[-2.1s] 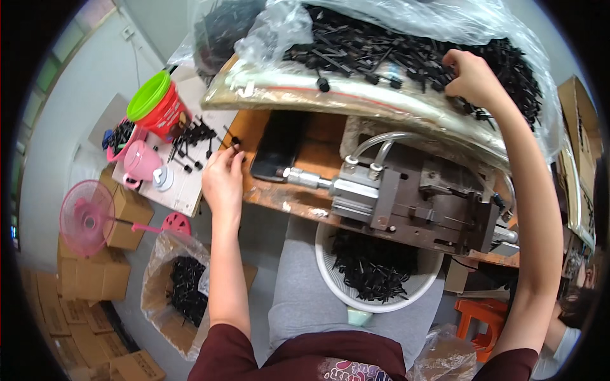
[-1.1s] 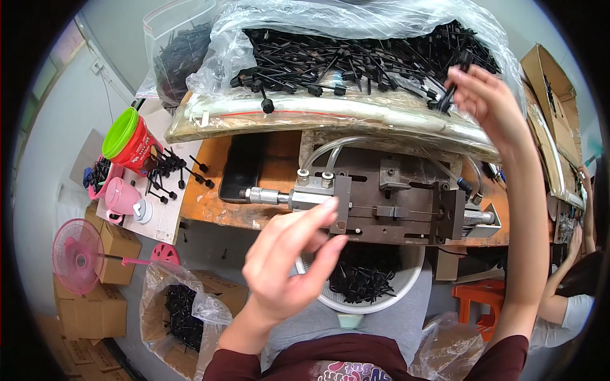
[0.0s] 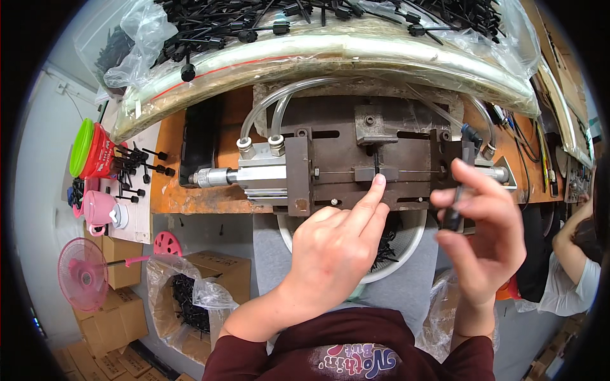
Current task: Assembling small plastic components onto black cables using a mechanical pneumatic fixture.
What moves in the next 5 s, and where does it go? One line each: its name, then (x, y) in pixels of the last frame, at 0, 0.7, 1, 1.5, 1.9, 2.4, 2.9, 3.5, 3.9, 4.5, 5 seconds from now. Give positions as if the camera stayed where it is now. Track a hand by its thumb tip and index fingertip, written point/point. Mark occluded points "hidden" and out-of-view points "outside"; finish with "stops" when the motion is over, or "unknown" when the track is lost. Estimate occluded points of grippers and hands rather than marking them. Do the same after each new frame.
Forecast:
small bunch of black plastic stems: (457, 202) (377, 187) (377, 174) hidden hidden hidden hidden hidden hidden hidden hidden
bunch of black plastic stems: hidden hidden hidden hidden outside outside outside outside outside outside (508, 47)
black plastic stem with knob: hidden hidden hidden hidden hidden hidden hidden hidden outside outside (374, 183)
left hand: (371, 229)/(379, 210) (367, 291)/(371, 264) (365, 298)/(366, 273) (376, 313)/(380, 300) (357, 307)/(359, 296) (368, 284)/(370, 273) (339, 179)/(358, 138) (350, 220)/(353, 152) (340, 202)/(325, 116) outside (361, 247)/(373, 215)
right hand: (436, 235)/(458, 196) (385, 235)/(386, 220) (384, 230)/(383, 216) (312, 8)/outside (361, 18)/outside (359, 11)/outside outside (335, 14)/outside outside outside (492, 52)/(478, 24)

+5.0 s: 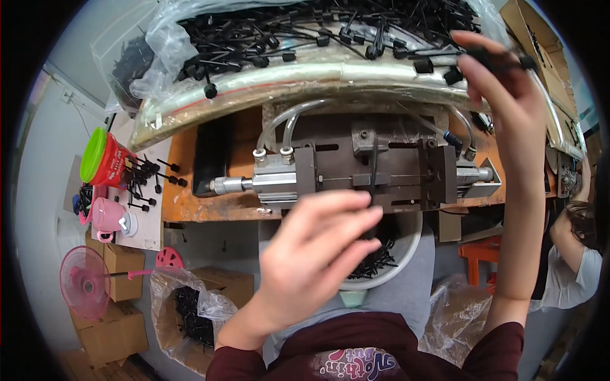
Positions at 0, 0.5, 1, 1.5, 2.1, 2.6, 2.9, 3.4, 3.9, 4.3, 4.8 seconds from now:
bunch of black plastic stems: (481, 59) (455, 217) (418, 235) (439, 238) (452, 229) (462, 220) (458, 227) (443, 227) (428, 226) (462, 219) (425, 228)
black plastic stem with knob: hidden hidden (414, 205) (383, 199) (375, 181) hidden hidden hidden hidden hidden hidden
black plastic stem with knob: hidden hidden hidden hidden hidden hidden hidden (426, 230) (411, 235) (373, 183) (375, 180)
left hand: (364, 240)/(373, 209) (375, 229)/(379, 210) (396, 252)/(397, 232) (381, 251)/(387, 226) (379, 237)/(386, 214) (377, 244)/(381, 224) (377, 229)/(379, 211) (398, 278)/(414, 254) (389, 284)/(400, 266) (371, 236)/(377, 217) (370, 230)/(374, 213)
right hand: (467, 66)/(456, 43) (440, 216)/(447, 196) (412, 251)/(407, 234) (415, 238)/(424, 223) (451, 225)/(451, 218) (467, 214)/(451, 209) (458, 224)/(448, 219) (429, 232)/(415, 224) (428, 220)/(416, 228) (466, 220)/(447, 199) (407, 266)/(423, 244)

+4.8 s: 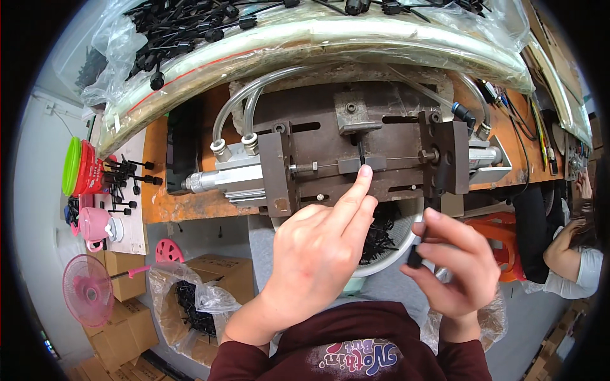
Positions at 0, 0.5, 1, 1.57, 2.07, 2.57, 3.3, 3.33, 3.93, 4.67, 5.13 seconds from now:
bunch of black plastic stems: (426, 224) (376, 191) (364, 164) hidden hidden hidden hidden hidden hidden hidden hidden
bunch of black plastic stems: hidden hidden hidden outside outside outside (453, 168) (445, 191) (449, 233) (439, 239) (409, 251)
black plastic stem with knob: hidden hidden hidden hidden hidden hidden hidden hidden (363, 170) (363, 176) (316, 244)
left hand: (359, 224)/(363, 204) (356, 281)/(361, 263) (367, 299)/(367, 278) (369, 314)/(372, 294) (365, 317)/(366, 296) (371, 325)/(374, 291) (394, 230)/(375, 147) (395, 238)/(381, 161) (360, 228)/(368, 209) (366, 225)/(370, 203) (377, 272)/(368, 218)
right hand: (404, 268)/(423, 245) (385, 237)/(387, 223) (377, 226)/(378, 207) outside outside outside (434, 132)/(431, 83) (426, 168)/(425, 115) (418, 207)/(427, 191) (424, 217)/(427, 201) (403, 238)/(403, 214)

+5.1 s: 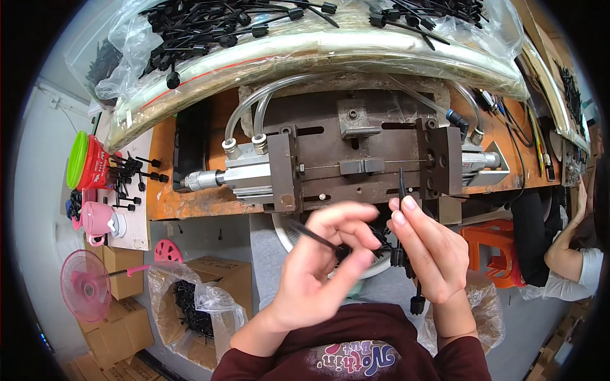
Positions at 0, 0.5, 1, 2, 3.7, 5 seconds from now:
bunch of black plastic stems: (406, 248) (431, 247) (444, 253) (473, 273) (363, 162) hidden
black plastic stem with knob: (319, 238) (359, 287) (374, 245) (381, 250) (380, 241) (345, 248)
bunch of black plastic stems: hidden hidden hidden hidden outside (414, 218)
left hand: (376, 267)/(367, 215) (365, 240)/(375, 217) (362, 225)/(366, 204) (359, 224)/(366, 204) (367, 222)/(365, 208) (382, 231)/(373, 184)
right hand: (400, 236)/(400, 212) (411, 213)/(415, 196) (422, 219)/(432, 201) (475, 274)/(448, 214) outside (406, 218)/(386, 192)

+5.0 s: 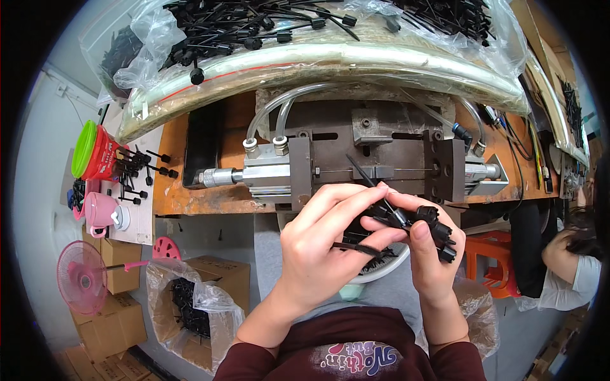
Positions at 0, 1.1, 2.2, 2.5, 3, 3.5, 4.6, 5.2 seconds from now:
black plastic stem with knob: (355, 248) hidden hidden (365, 297) (387, 251) (345, 303) (327, 265) (337, 243)
bunch of black plastic stems: (419, 221) (444, 238) (436, 223) (423, 197) (445, 226) (441, 237) (385, 200) (377, 183)
black plastic stem with knob: hidden hidden hidden (396, 211) (372, 174) (375, 194) hidden hidden
left hand: (389, 233)/(384, 188) (380, 240)/(385, 216) (393, 245)/(392, 222) (389, 260)/(397, 236) (369, 227)/(373, 207) (387, 273)/(392, 244) (374, 277)/(361, 242) (336, 240)/(367, 248)
right hand: (413, 220)/(394, 197) (434, 240)/(438, 228) (432, 233)/(434, 219) (428, 222)/(430, 209) (456, 219)/(467, 191) (455, 218)/(463, 174) (386, 238)/(392, 220) (379, 222)/(384, 209)

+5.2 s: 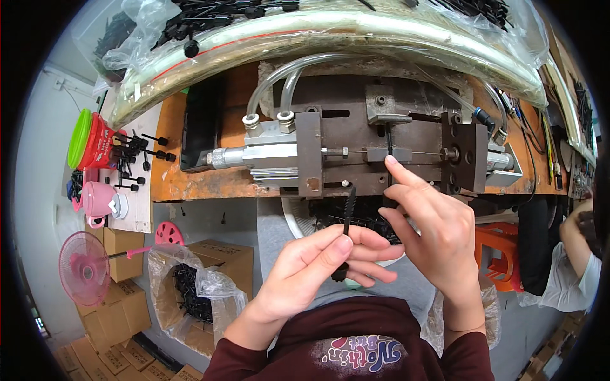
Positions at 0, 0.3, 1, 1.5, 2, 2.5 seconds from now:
black plastic stem with knob: (346, 233) (302, 222) (101, 81) (118, 134) hidden hidden
left hand: (345, 231)/(378, 240) (300, 235)/(332, 226) (106, 82)/(119, 65) (113, 141)/(135, 117) unknown
right hand: (391, 210)/(398, 196) (396, 216)/(390, 204) (405, 228)/(400, 223) (398, 231)/(392, 218) (425, 235)/(421, 221) (426, 241)/(421, 230)

